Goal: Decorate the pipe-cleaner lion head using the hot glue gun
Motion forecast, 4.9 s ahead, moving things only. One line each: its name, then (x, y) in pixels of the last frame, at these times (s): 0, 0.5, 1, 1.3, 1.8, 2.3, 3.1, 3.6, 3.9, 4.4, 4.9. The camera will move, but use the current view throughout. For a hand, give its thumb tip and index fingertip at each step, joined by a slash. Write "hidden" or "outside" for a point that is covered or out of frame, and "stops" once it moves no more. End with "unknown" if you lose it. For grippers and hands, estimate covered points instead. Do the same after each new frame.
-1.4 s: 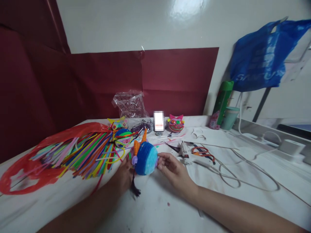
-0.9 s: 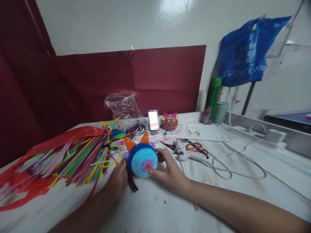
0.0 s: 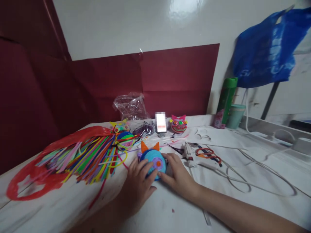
pipe-cleaner lion head with orange ears and blue back: (153, 162) (148, 160) (149, 154) (150, 154) (151, 156) stops
dark purple tassel: (177, 150) (177, 150) (177, 150) (177, 150) hidden hidden (150, 188) (147, 209) (154, 188) hidden hidden
left hand: (152, 181)/(156, 171) (149, 172)/(148, 157) (151, 162)/(153, 150) (150, 170)/(155, 162) (145, 173)/(148, 176) (146, 176)/(151, 179) (152, 178)/(150, 188) (155, 187)/(152, 197) (154, 191)/(149, 197) (153, 188)/(151, 194) (153, 185)/(152, 193)
right hand: (160, 173)/(159, 156) (165, 167)/(165, 171) (160, 174)/(161, 181) (156, 178)/(161, 183) (173, 146)/(171, 148) (168, 145)/(169, 141) (154, 186)/(157, 193) (156, 184)/(156, 184) (158, 182)/(163, 194) (157, 181)/(157, 190) (155, 180)/(159, 190)

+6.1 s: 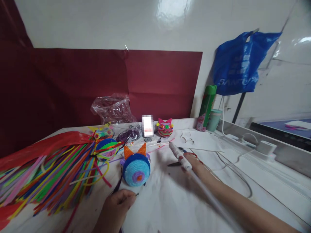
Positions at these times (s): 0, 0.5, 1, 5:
white hot glue gun: (180, 157) (166, 206) (166, 208) (195, 145)
right hand: (184, 168)/(180, 168) (174, 221)/(179, 222) (174, 218)/(179, 223) (194, 157)/(192, 153)

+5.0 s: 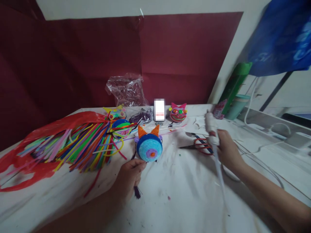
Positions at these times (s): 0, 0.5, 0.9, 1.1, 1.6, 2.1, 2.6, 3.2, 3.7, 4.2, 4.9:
white hot glue gun: (211, 129) (198, 143) (204, 146) stops
dark purple tassel: (137, 191) (141, 185) (148, 181) (149, 181) (154, 197) (155, 191) (162, 175) (163, 179) (163, 197) (161, 193) (164, 189)
left hand: (149, 164)/(143, 167) (144, 168)/(142, 168) (146, 162)/(150, 159) (149, 161)/(152, 158) (153, 168)/(158, 160) (149, 160)/(149, 154) (149, 151)/(148, 151) (157, 165)/(155, 168) (159, 178)/(155, 185) (159, 174)/(155, 180) (154, 170)/(153, 173)
right hand: (208, 142)/(206, 138) (205, 146)/(203, 140) (163, 168)/(162, 168) (155, 169)/(152, 163) (155, 167)/(156, 176) (158, 164)/(159, 171) (161, 161)/(161, 167) (161, 160)/(161, 165) (161, 174)/(159, 175) (170, 155)/(159, 153) (165, 157)/(164, 161)

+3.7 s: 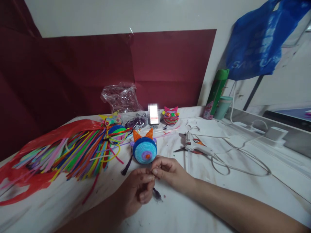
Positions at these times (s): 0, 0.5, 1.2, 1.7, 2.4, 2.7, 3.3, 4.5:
dark purple tassel: (156, 193) (155, 190) (157, 186) (155, 183) (156, 184) (158, 187) (157, 180) (152, 180)
left hand: (153, 176)/(149, 184) (153, 172)/(149, 179) (148, 169)/(147, 173) (148, 169)/(147, 172) (153, 171)/(152, 177) (153, 168)/(153, 176) (144, 154)/(147, 145) (142, 158)/(147, 150)
right hand: (153, 171)/(153, 173) (160, 154)/(153, 154) (157, 156)/(158, 161) (158, 156)/(157, 156) (151, 172)/(151, 169) (152, 167)/(153, 172) (151, 162)/(154, 167) (147, 159)/(150, 165)

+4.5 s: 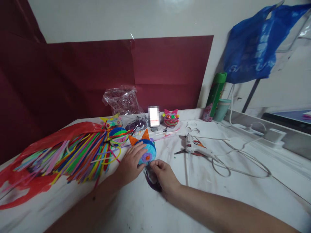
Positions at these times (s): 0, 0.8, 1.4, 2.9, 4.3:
pipe-cleaner lion head with orange ears and blue back: (145, 151) (147, 149) (146, 149) (144, 148) (142, 134)
dark purple tassel: (154, 182) (154, 181) (154, 181) (154, 182) (145, 159)
left hand: (143, 160)/(148, 152) (146, 156)/(150, 152) (147, 156)/(150, 152) (144, 155)/(146, 149) (133, 148)/(128, 134)
right hand: (148, 160)/(152, 167) (148, 160)/(152, 166) (148, 160)/(150, 166) (154, 152)/(153, 150) (161, 148)/(153, 137)

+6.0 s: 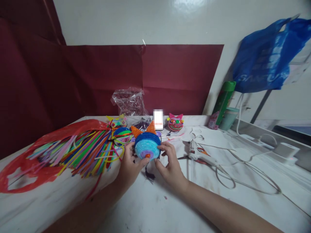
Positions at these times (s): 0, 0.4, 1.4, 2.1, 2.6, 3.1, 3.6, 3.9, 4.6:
pipe-cleaner lion head with orange ears and blue back: (147, 145) (146, 146) (145, 143) (136, 145) (143, 164) (150, 153) (150, 153) (154, 147) (158, 140)
dark purple tassel: (149, 174) (148, 174) (142, 174) (132, 176) (138, 198) (140, 176) (143, 172) (146, 170) (150, 165)
left hand: (147, 155)/(135, 143) (146, 155)/(135, 143) (145, 153)/(132, 140) (118, 145)/(130, 143) unknown
right hand: (158, 159)/(158, 149) (158, 160)/(157, 150) (159, 158)/(155, 146) (168, 145)/(166, 137) (165, 184)/(141, 153) (164, 169)/(151, 146) (158, 168)/(154, 141) (162, 161)/(158, 140) (171, 144)/(159, 139)

